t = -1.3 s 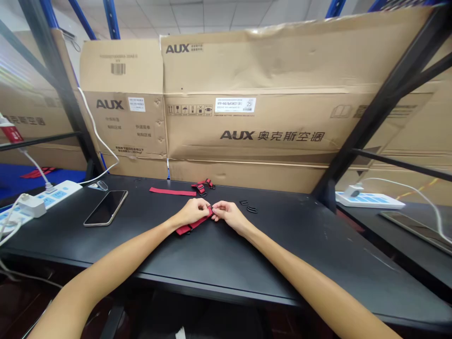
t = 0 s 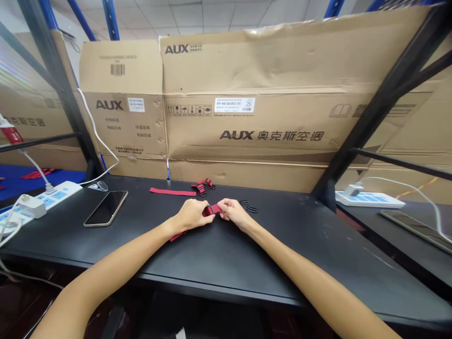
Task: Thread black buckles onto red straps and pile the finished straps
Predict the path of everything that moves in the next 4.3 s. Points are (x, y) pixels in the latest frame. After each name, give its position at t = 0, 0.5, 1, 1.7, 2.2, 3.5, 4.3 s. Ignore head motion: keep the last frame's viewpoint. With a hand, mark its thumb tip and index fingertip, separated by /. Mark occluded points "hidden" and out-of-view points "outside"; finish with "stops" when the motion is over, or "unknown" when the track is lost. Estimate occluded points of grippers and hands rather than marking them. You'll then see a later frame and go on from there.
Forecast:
left hand: (213, 216)/(208, 211) (213, 219)/(210, 213) (215, 217)/(214, 210) (214, 215)/(209, 212) (203, 217)/(204, 210) (204, 196)/(205, 202) (204, 204)/(199, 212)
right hand: (217, 202)/(218, 208) (221, 201)/(221, 204) (215, 206)/(215, 213) (214, 209)/(211, 206) (212, 216)/(211, 211) (214, 215)/(214, 210) (214, 211)/(209, 203)

